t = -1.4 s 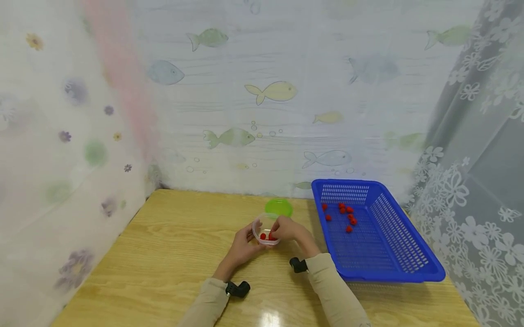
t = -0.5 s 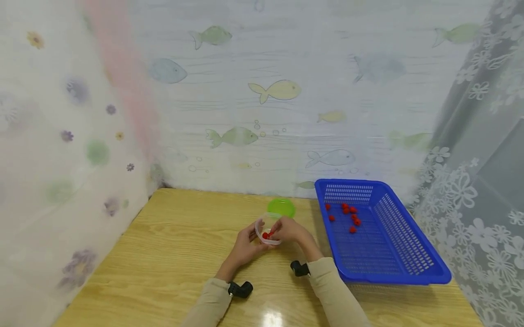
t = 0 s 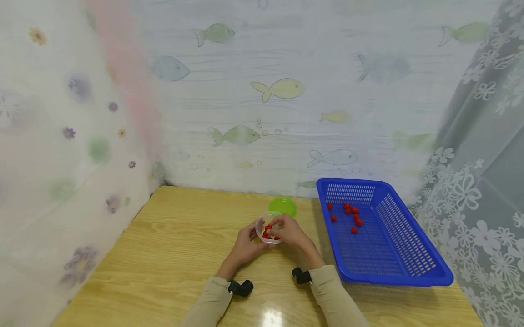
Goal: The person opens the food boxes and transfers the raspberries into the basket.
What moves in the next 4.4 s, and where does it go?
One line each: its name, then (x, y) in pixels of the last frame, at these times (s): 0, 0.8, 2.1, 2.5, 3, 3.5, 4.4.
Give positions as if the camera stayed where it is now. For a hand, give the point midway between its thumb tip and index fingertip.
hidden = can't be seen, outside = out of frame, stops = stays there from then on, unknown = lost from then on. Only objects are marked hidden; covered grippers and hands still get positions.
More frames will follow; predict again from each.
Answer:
red raspberry: (269, 229) (269, 226) (317, 223) (350, 201) (358, 196) (361, 188) (352, 193)
right hand: (266, 230) (267, 228) (316, 223) (345, 202) (356, 196) (357, 188) (349, 194)

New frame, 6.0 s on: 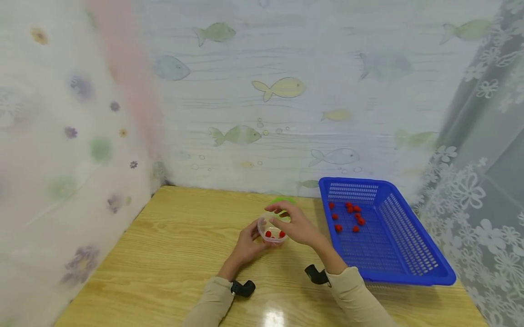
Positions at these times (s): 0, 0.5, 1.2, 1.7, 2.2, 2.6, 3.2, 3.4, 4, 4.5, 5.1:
right hand: (266, 214) (269, 221) (267, 234) (268, 235) (269, 235) (270, 235) (269, 236) (268, 237) (267, 236) (267, 233) (267, 226)

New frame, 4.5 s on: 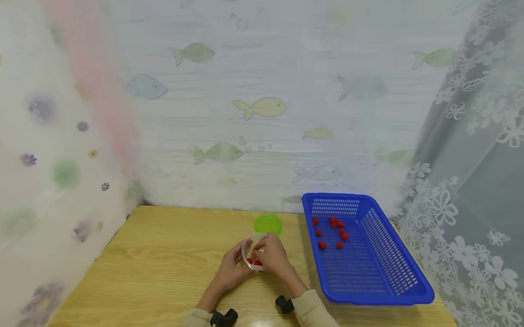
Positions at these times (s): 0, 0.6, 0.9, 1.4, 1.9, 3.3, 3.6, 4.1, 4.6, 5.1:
red raspberry: (255, 252) (255, 242) (256, 237) (257, 236) (270, 238) (332, 217) (317, 225) stops
right hand: (251, 253) (251, 245) (251, 239) (253, 235) (267, 238) (329, 217) (326, 216) (297, 207) (253, 241) (247, 247)

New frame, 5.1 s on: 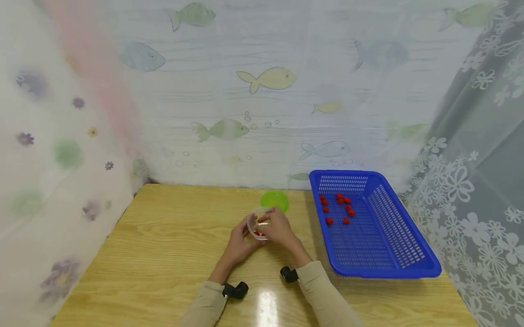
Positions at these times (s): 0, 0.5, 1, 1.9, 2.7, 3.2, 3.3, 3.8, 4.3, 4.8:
red raspberry: hidden hidden hidden (257, 231) (257, 230) (258, 222) (258, 220) (264, 215) (269, 211) (271, 212)
right hand: (254, 225) (254, 230) (255, 233) (256, 233) (257, 233) (256, 225) (257, 222) (262, 217) (266, 212) (269, 213)

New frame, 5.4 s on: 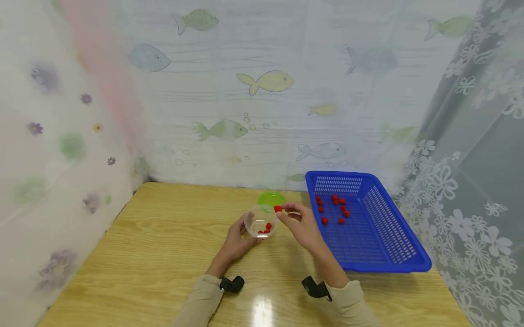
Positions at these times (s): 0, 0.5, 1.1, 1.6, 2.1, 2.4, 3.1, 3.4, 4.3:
red raspberry: (278, 209) (307, 202) (338, 183) (345, 185) (346, 187) (344, 187) (331, 210) stops
right hand: (276, 210) (304, 204) (336, 187) (343, 186) (343, 189) (341, 189) (338, 184) (330, 179) (270, 214)

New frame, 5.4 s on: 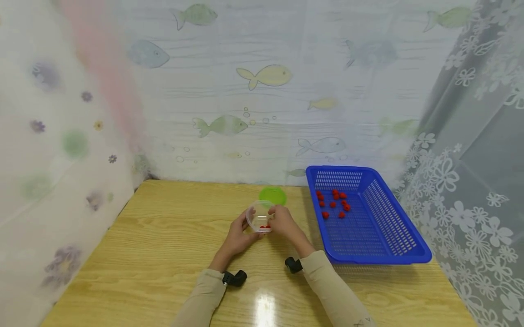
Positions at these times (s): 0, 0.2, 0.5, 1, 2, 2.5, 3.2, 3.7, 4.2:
red raspberry: (269, 221) (269, 221) (270, 223) (267, 222) (263, 225) (262, 224) (262, 211) (264, 205) (264, 202)
right hand: (266, 217) (268, 219) (270, 221) (265, 223) (260, 224) (258, 223) (259, 212) (261, 206) (262, 204)

